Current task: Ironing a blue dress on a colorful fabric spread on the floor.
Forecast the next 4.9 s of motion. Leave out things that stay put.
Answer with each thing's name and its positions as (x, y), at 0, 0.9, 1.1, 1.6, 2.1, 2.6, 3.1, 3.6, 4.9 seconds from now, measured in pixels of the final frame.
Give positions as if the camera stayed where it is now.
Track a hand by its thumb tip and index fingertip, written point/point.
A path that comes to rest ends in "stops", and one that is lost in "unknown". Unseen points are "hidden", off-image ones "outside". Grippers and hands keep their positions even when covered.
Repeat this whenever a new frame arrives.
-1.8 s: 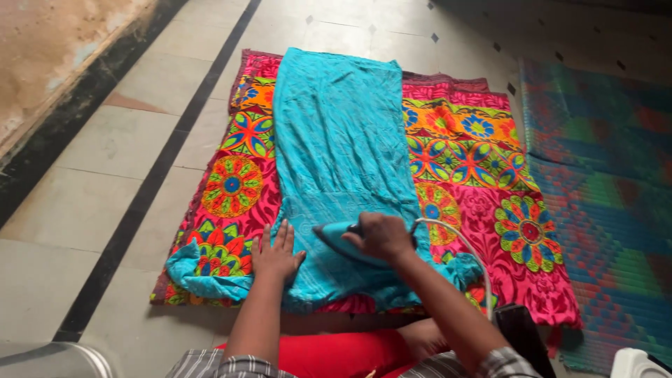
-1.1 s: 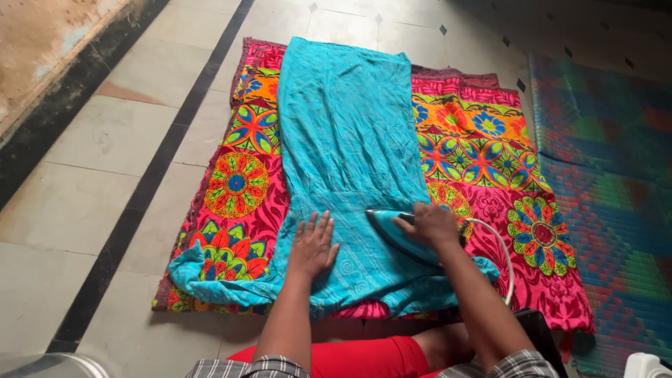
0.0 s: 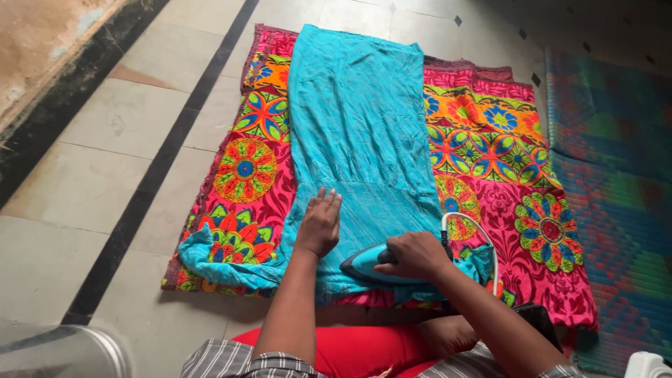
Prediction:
teal electric iron: (386, 264) (407, 254) (388, 254) (393, 198) (378, 239) (357, 204) (343, 255) (421, 223) (373, 252)
left hand: (337, 216)/(339, 195) (330, 228)/(319, 206) (310, 218)/(309, 206) (311, 202)/(313, 195) (286, 210)/(297, 198) (283, 205)/(290, 190) (315, 192)/(327, 175) (359, 220)/(349, 197) (326, 226)/(319, 203)
right hand: (376, 271)/(399, 256) (394, 252)/(415, 240) (374, 258)/(399, 245) (376, 183)/(403, 183) (366, 242)/(386, 231) (338, 201)/(361, 197) (325, 261)/(348, 247) (400, 213)/(426, 213) (350, 250)/(377, 240)

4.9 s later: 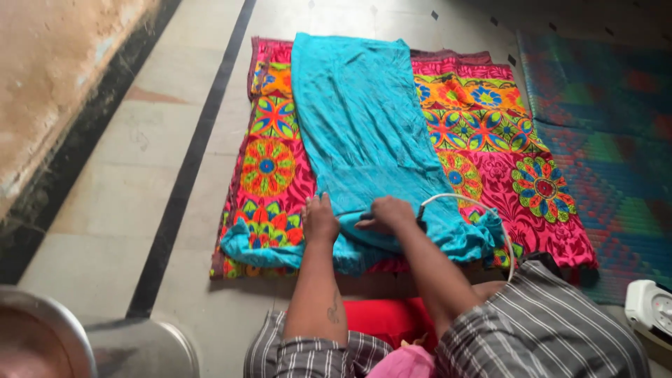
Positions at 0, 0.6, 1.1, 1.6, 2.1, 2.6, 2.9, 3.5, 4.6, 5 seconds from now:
teal electric iron: (378, 229) (394, 200) (441, 188) (433, 197) (363, 175) (353, 228) (379, 226) (439, 221) (363, 179) (358, 232)
left hand: (332, 213)/(323, 193) (343, 207)/(339, 185) (368, 222)/(356, 197) (362, 219)/(346, 196) (325, 204)/(308, 196) (313, 176)/(301, 163) (343, 190)/(334, 177) (355, 222)/(340, 200) (324, 187)/(311, 173) (314, 176)/(302, 162)
right hand: (357, 229)/(380, 219) (367, 205)/(388, 201) (423, 182)/(447, 184) (417, 196)/(440, 196) (345, 183)/(368, 173) (340, 246)/(357, 229) (369, 243)/(384, 227) (430, 232)/(444, 221) (348, 190)/(370, 180) (349, 251)/(363, 234)

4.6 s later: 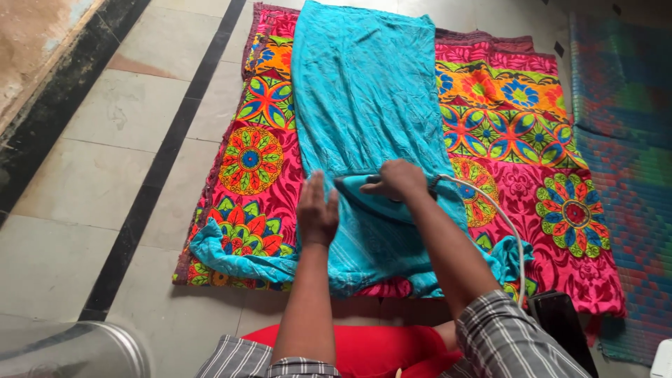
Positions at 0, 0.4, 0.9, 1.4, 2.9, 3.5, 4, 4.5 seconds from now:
blue dress: (371, 155) (371, 155) (371, 155) (371, 155) (416, 144) (462, 139) (563, 229) (388, 133)
teal electric iron: (380, 195) (367, 257) (461, 232) (526, 221) (564, 225) stops
left hand: (334, 190)/(319, 171) (322, 178)/(309, 159) (370, 226)/(354, 198) (371, 225)/(356, 197) (384, 248)/(409, 196) (193, 219)/(183, 188) (263, 340)/(270, 302) (250, 188)/(273, 173)
right hand: (361, 193)/(389, 181) (355, 268)/(374, 248) (443, 223)/(466, 217) (527, 195)/(530, 190) (510, 137)/(517, 123) outside unknown

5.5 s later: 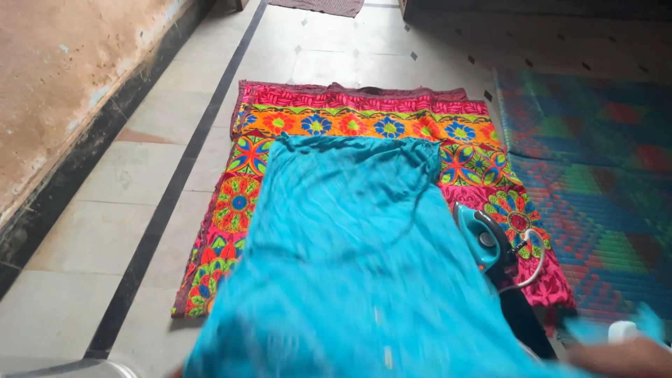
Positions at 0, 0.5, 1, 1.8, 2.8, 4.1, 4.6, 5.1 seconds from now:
blue dress: (357, 268) (377, 214) (352, 35) (337, 186) (334, 191) stops
teal electric iron: (483, 239) (483, 239) (483, 239) (483, 239) (465, 236) (398, 240) (363, 227) (367, 231)
right hand: (553, 333)/(538, 304) (477, 147)/(478, 156) (554, 82)/(549, 88) (416, 270)/(412, 250) (477, 211)/(491, 204) (399, 225)/(419, 220) (366, 217)/(385, 210) (371, 221)/(390, 211)

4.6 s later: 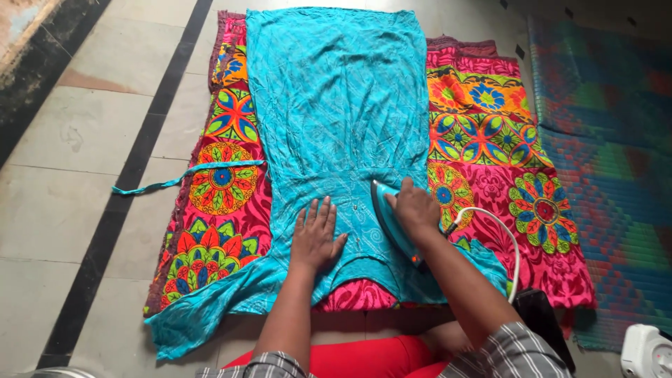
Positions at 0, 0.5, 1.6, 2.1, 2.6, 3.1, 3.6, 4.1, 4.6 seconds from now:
teal electric iron: (397, 222) (402, 226) (429, 232) (404, 208) (345, 204) (307, 249) (322, 279) (379, 198) (422, 273)
left hand: (345, 234)/(333, 205) (342, 234)/(329, 204) (339, 233)/(324, 204) (300, 211)/(293, 199) (267, 211)/(272, 197) (252, 204)/(263, 189) (281, 206)/(291, 191) (336, 223)/(321, 200) (331, 229)/(314, 203)
right hand: (386, 196)/(407, 189) (391, 202)/(412, 190) (422, 199)/(446, 194) (391, 191)/(410, 176) (334, 205)/(343, 181) (302, 253)/(299, 228) (316, 271)/(317, 246) (364, 181)/(382, 165) (405, 263)/(417, 240)

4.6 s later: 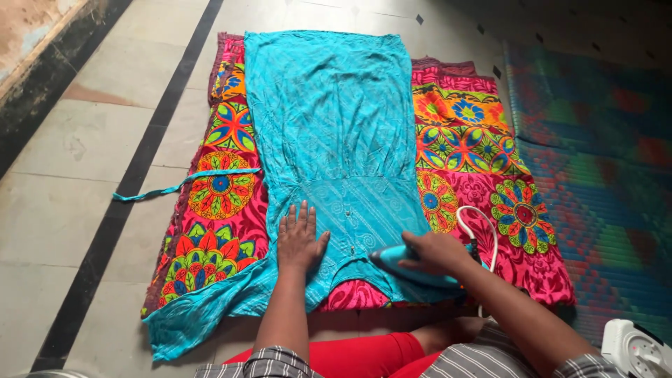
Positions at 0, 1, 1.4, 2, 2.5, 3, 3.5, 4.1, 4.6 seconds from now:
blue dress: (336, 171) (336, 171) (336, 171) (336, 171) (336, 171) (336, 171) (336, 171) (353, 177) (352, 217)
teal electric iron: (418, 264) (410, 239) (413, 248) (356, 195) (308, 240) (380, 254) (490, 230) (510, 240) (510, 240)
left hand: (329, 233)/(311, 208) (330, 235)/(313, 210) (329, 234)/(314, 210) (300, 220)/(285, 209) (236, 192)/(234, 180) (329, 219)/(318, 204) (335, 233)/(321, 209) (282, 230)/(275, 221) (277, 284)/(275, 275)
right hand: (400, 262)/(411, 241) (391, 230)/(403, 213) (388, 244)/(404, 229) (341, 199)/(351, 181) (294, 253)/(290, 229) (367, 265)/(367, 240) (473, 206)/(481, 202) (443, 228)/(426, 205) (454, 269)/(425, 253)

